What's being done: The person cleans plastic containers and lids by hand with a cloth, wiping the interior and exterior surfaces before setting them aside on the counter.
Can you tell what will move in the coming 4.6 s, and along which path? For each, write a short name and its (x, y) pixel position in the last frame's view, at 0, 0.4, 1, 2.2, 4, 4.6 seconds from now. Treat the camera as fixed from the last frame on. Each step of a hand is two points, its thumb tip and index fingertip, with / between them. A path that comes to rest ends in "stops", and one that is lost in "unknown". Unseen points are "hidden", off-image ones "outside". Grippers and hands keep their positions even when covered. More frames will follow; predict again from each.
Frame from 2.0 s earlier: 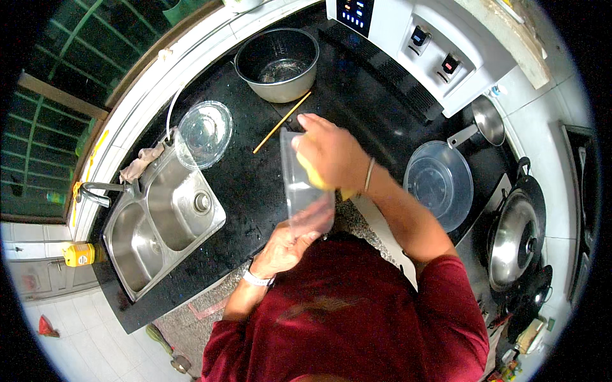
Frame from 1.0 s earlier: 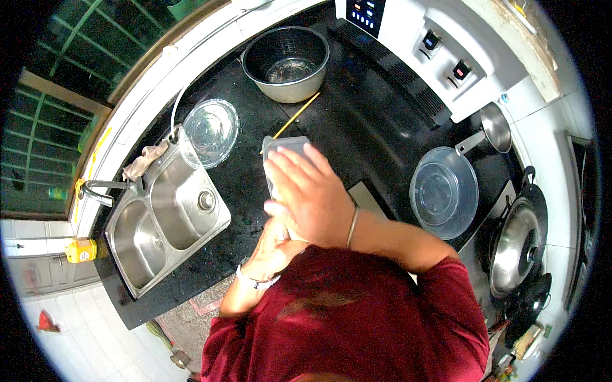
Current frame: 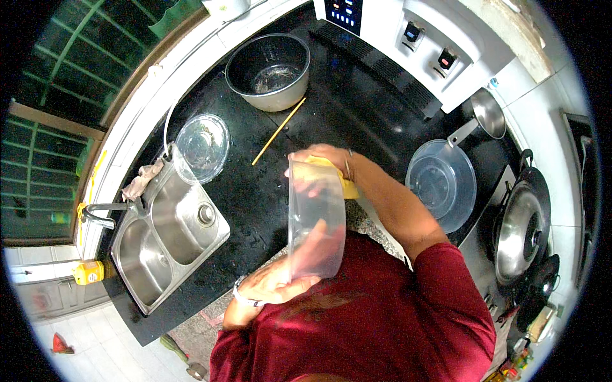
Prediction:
clear round plastic container: (315, 220) (276, 166) (290, 181) (290, 181) (294, 211) (278, 193)
yellow cloth: (335, 177) (361, 175) (314, 163) (239, 187) (275, 177) (313, 149)
left hand: (316, 277)/(321, 220) (295, 226)/(321, 186) (263, 210)/(236, 196) (267, 203)/(263, 188) (261, 208)/(256, 182) (243, 212)/(231, 190)
right hand: (294, 162)/(288, 177) (355, 138)/(342, 155) (315, 154)/(307, 132) (252, 198)/(242, 191) (288, 180)/(279, 171) (314, 160)/(307, 149)

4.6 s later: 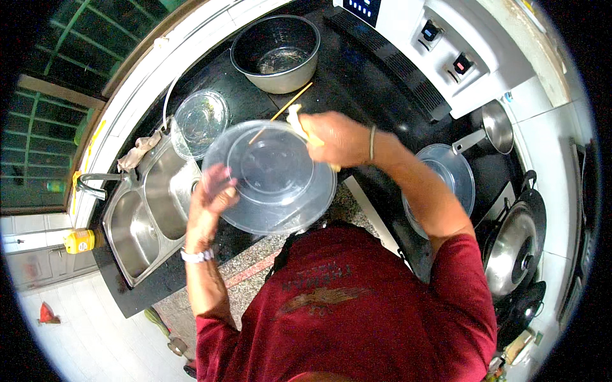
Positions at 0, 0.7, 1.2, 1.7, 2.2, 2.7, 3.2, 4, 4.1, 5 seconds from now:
clear round plastic container: (270, 178) (272, 200) (296, 169) (285, 160) (231, 139) (241, 136) (183, 142) (235, 155) (233, 157) (247, 193)
yellow cloth: (311, 137) (331, 203) (301, 150) (305, 135) (342, 152) (243, 165) (307, 178) (235, 182) (236, 182) (229, 145)
left hand: (234, 193)/(225, 169) (243, 218)/(236, 197) (283, 207)/(271, 166) (258, 198)/(242, 160) (216, 177)/(189, 155) (210, 166)/(192, 146) (166, 181)/(155, 163) (215, 178)/(211, 155) (211, 176)/(205, 154) (250, 184)/(249, 170)
right hand: (311, 148)/(305, 135) (320, 213)/(322, 212) (323, 157)/(309, 149) (356, 124)/(305, 132) (364, 155)/(351, 144) (269, 202)/(246, 183) (317, 185)/(311, 170) (248, 201)/(236, 172) (250, 199)/(238, 170) (249, 159)/(241, 142)

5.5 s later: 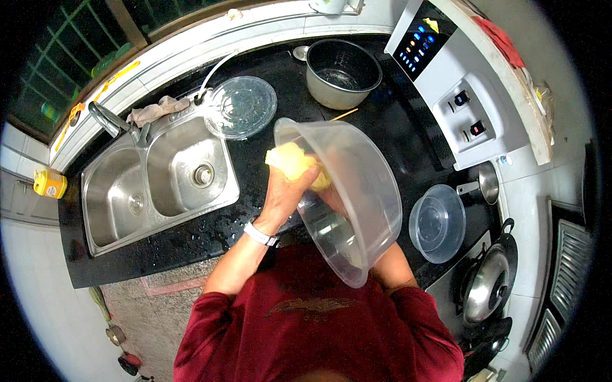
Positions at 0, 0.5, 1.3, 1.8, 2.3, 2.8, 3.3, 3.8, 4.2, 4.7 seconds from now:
clear round plastic container: (341, 199) (302, 122) (343, 149) (386, 172) (348, 274) (387, 186) (397, 195) (415, 208) (425, 222) (423, 226)
yellow cloth: (295, 164) (318, 206) (352, 229) (381, 259) (380, 229) (388, 282) (410, 259) (402, 261) (397, 273) (408, 288)
clear round plastic container: (437, 223) (437, 223) (437, 223) (437, 223) (437, 223) (437, 223) (437, 223) (432, 218) (421, 223) (422, 227)
left hand: (316, 169)/(300, 148) (265, 139)/(263, 136) (261, 150)/(284, 143) (365, 210)/(368, 195) (360, 241)/(363, 233) (347, 209)/(346, 207) (351, 204)/(348, 194) (375, 204)/(366, 196) (397, 210)/(385, 208) (392, 205)/(375, 199)
right hand: (336, 144)/(302, 160) (355, 160)/(325, 183) (369, 201)/(366, 207) (392, 243)/(387, 238) (398, 221)/(382, 209) (406, 257)/(393, 264) (427, 245)/(424, 249) (421, 246)/(419, 249) (413, 259)/(410, 258) (428, 271)/(419, 271)

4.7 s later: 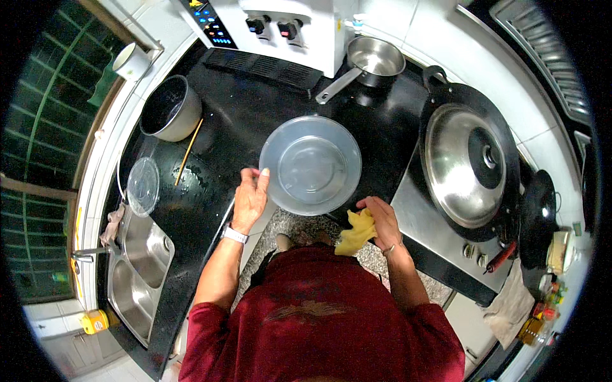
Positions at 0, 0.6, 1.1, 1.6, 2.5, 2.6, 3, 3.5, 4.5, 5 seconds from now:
yellow cloth: (357, 232) (335, 229) (244, 236) (222, 249) (193, 231) (191, 229) (189, 231) (136, 203) (124, 269) (123, 273)
clear round plastic lid: (142, 186) (142, 186) (142, 186) (142, 199) (98, 245) (86, 247) (93, 248) (109, 247) (118, 263) (125, 281)
left hand: (268, 171)/(258, 176) (211, 198)/(214, 199) (149, 217)/(153, 220) (138, 208)/(139, 205) (117, 261)/(110, 254) (111, 264)/(103, 256) (115, 266)/(107, 258) (127, 263)/(110, 252) (142, 285)/(127, 260) (127, 273)/(132, 246)
right hand: (367, 201)/(360, 206) (349, 228)/(347, 214) (262, 224)/(253, 215) (222, 233)/(224, 227) (195, 217)/(190, 214) (193, 218)/(188, 215) (190, 220)/(187, 218) (138, 193)/(133, 189) (109, 262)/(106, 249) (118, 270)/(112, 262)

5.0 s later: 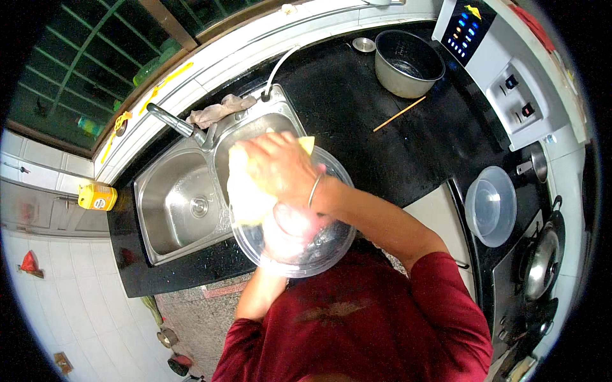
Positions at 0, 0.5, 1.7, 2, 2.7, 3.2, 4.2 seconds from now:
yellow cloth: (254, 186) (264, 182) (256, 214) (262, 178) (243, 224) (294, 184) (417, 160)
clear round plastic lid: (294, 211) (254, 195) (248, 179) (254, 182) (229, 193) (294, 169) (324, 167)
left hand: (289, 196)/(307, 163) (220, 186)/(256, 155) (213, 206)/(229, 163) (221, 187)/(246, 151) (215, 198)/(234, 159) (265, 172)/(266, 145) (271, 176)/(272, 167)
right hand: (249, 177)/(241, 160) (256, 188)/(243, 151) (241, 245)/(217, 208) (251, 189)/(247, 148) (224, 237)/(210, 189) (269, 197)/(269, 161) (424, 145)/(416, 139)

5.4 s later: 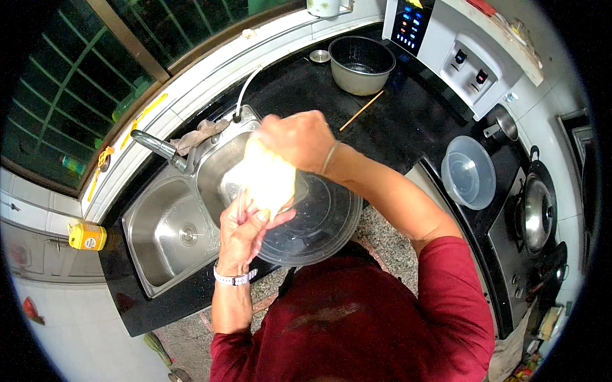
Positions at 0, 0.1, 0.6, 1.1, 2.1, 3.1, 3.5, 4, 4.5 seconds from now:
yellow cloth: (269, 176) (298, 157) (290, 157) (268, 189) (238, 143) (237, 214) (232, 187) (213, 235) (224, 199)
clear round plastic lid: (295, 202) (289, 200) (290, 197) (279, 175) (247, 202) (239, 234) (233, 207) (229, 198) (249, 209)
left hand: (266, 210)/(266, 183) (261, 215)/(257, 182) (258, 216)/(256, 183) (219, 194)/(239, 164) (191, 206)/(204, 164) (179, 202)/(208, 152) (219, 221)/(226, 178) (194, 210)/(223, 164) (203, 210)/(224, 170)
right hand: (268, 139)/(276, 134) (301, 129)/(307, 129) (289, 132)/(292, 125) (262, 235)/(250, 222) (235, 179)/(231, 152) (245, 261)/(225, 221) (235, 227)/(219, 192) (231, 281)/(199, 252) (223, 253)/(202, 212)

